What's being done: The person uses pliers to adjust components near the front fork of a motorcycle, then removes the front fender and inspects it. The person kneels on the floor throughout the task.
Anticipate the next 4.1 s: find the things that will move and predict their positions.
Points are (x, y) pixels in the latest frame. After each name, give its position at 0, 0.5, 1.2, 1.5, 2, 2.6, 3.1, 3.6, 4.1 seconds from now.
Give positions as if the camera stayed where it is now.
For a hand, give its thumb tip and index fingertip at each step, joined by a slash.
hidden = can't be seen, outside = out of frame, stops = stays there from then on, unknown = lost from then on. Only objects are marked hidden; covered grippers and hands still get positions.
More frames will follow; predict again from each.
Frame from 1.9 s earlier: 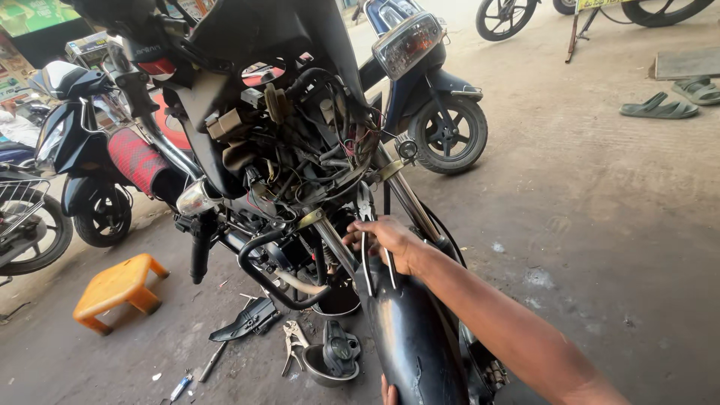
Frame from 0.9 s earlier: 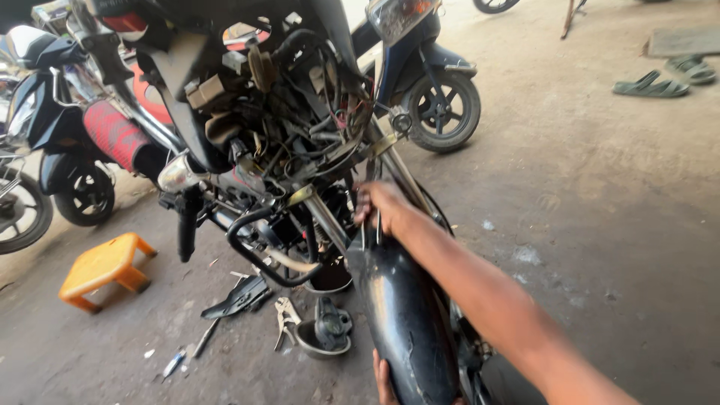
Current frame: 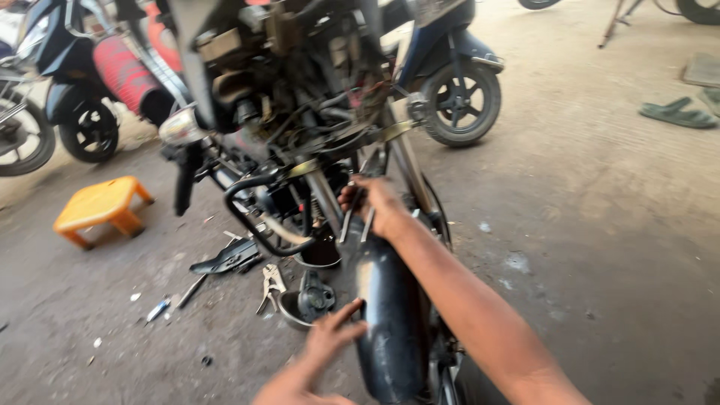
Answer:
metal pliers: (360, 202) (383, 183) (367, 174) (372, 183) (370, 187) (376, 186) (377, 184) (374, 185) (381, 173)
left hand: (368, 360)/(359, 306) (360, 141)/(363, 134) (343, 135)/(343, 138) (350, 140)/(352, 146) (357, 138)/(356, 143) (346, 139)/(357, 141) (352, 137)/(360, 141) (359, 134)/(360, 138) (366, 124)/(346, 127)

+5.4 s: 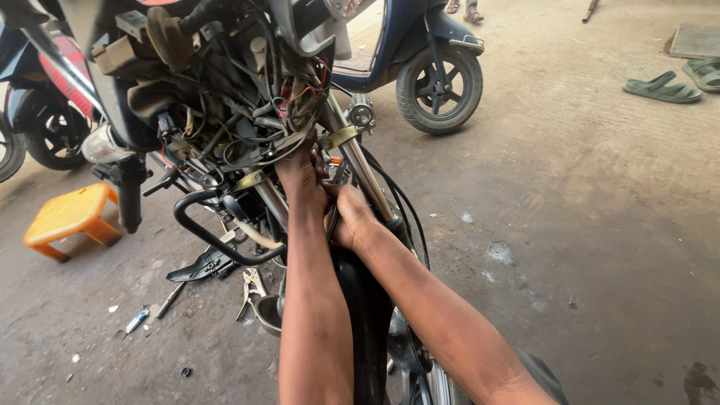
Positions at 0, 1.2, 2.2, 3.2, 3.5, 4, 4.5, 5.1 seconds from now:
metal pliers: (339, 191) (326, 186) (324, 194) (325, 195) (325, 194) (320, 197) (304, 204) (304, 207)
left hand: (312, 129)/(302, 128) (297, 139)/(303, 139) (293, 149)/(293, 146) (290, 171)/(289, 183) (226, 190)/(231, 204) (247, 332)/(250, 337) (315, 392)/(312, 386) outside/(323, 395)
right hand: (325, 183)/(313, 186) (313, 183)/(299, 185) (314, 184)/(302, 185) (313, 180)/(307, 183) (314, 180)/(314, 183) (309, 178)/(301, 186) (294, 186)/(286, 202) (290, 192)/(287, 205)

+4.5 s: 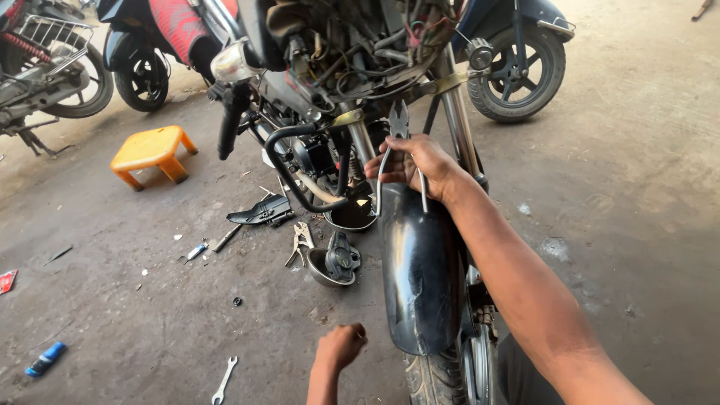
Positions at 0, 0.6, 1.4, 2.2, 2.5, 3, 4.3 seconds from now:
metal pliers: (401, 154) (398, 158) (403, 156) (391, 170) (387, 165) (374, 158) (371, 155)
left hand: (365, 340)/(361, 335) (370, 358)/(368, 345) (372, 358)/(369, 345) (346, 263)/(336, 244) (420, 201)/(374, 157) (365, 178)/(369, 170) (359, 162)/(356, 148)
right hand: (393, 136)/(383, 150) (388, 142)/(382, 155) (392, 122)/(380, 141) (375, 149)/(378, 161) (378, 137)/(373, 155) (360, 147)/(363, 157) (367, 159)/(361, 158)

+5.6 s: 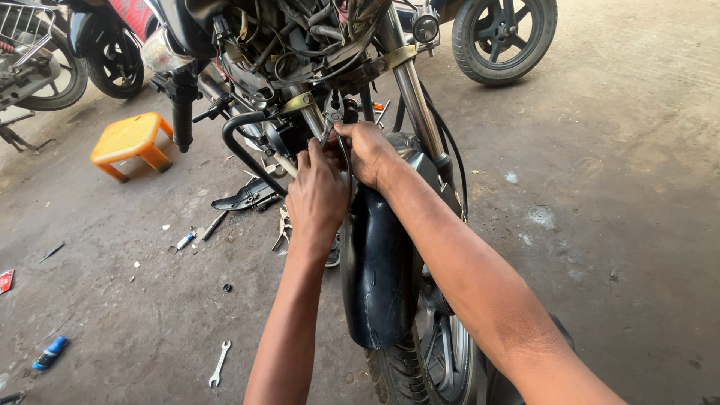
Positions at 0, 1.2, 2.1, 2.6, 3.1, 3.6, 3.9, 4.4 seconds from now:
left hand: (333, 168)/(316, 147) (320, 183)/(305, 137) (330, 166)/(353, 179) (340, 189)/(310, 165) (328, 191)/(299, 154) (340, 200)/(305, 150) (337, 199)/(304, 149) (329, 184)/(331, 176)
right hand: (338, 122)/(327, 136) (341, 128)/(328, 133) (324, 135)/(322, 137) (327, 134)/(332, 130) (324, 145)/(325, 140) (328, 145)/(325, 143) (328, 144)/(325, 141) (324, 133)/(325, 137)

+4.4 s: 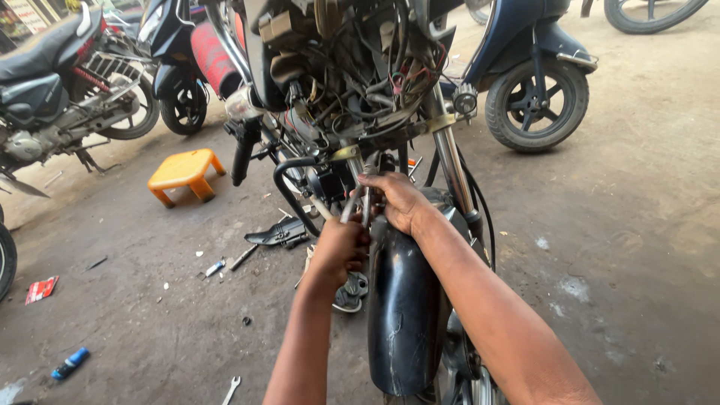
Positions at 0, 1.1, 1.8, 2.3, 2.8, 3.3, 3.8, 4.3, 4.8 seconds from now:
metal pliers: (363, 191) (371, 193) (371, 202) (389, 197) (385, 197) (389, 197) (390, 188) (386, 203) (379, 200)
left hand: (361, 227)/(363, 219) (379, 218)/(376, 226) (371, 224)/(371, 230) (410, 248)/(363, 222) (391, 232)/(366, 224) (388, 232)/(400, 239) (397, 241)/(366, 203) (408, 243)/(381, 216) (387, 229)/(390, 236)
right hand: (361, 180)/(361, 183) (359, 188)/(359, 188) (358, 195)/(359, 196) (374, 182)/(375, 187) (371, 187)/(372, 190) (371, 193)/(382, 193) (374, 188)/(382, 184) (375, 192)/(390, 180) (365, 196)/(379, 192)

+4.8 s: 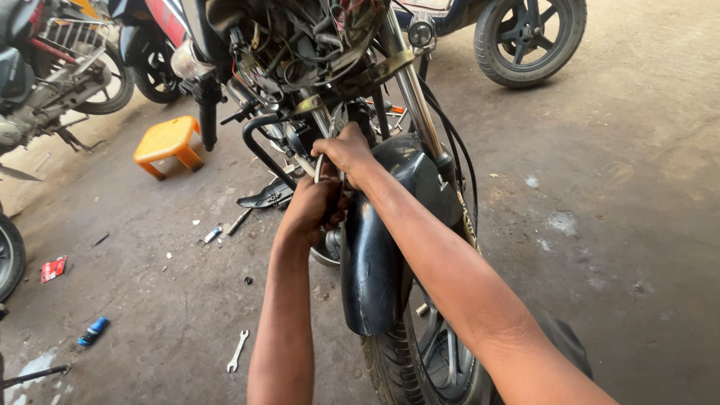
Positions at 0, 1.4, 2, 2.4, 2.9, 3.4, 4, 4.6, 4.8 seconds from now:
metal pliers: (332, 151) (329, 151) (334, 149) (325, 152) (328, 147) (328, 144) (327, 138) (344, 150) (340, 130)
left hand: (340, 177)/(345, 185) (326, 174)/(338, 184) (357, 188)/(328, 187) (305, 180)/(332, 182) (351, 194)/(313, 153) (346, 198)/(301, 155) (342, 189)/(307, 148) (410, 245)/(347, 200) (407, 269)/(346, 231)
right hand: (320, 148)/(335, 143) (318, 145)/(325, 133) (323, 151)/(331, 135) (310, 140)/(313, 147) (317, 144)/(317, 144) (324, 153)/(319, 153) (324, 147)/(320, 143) (325, 130)/(328, 137) (324, 115)/(327, 122)

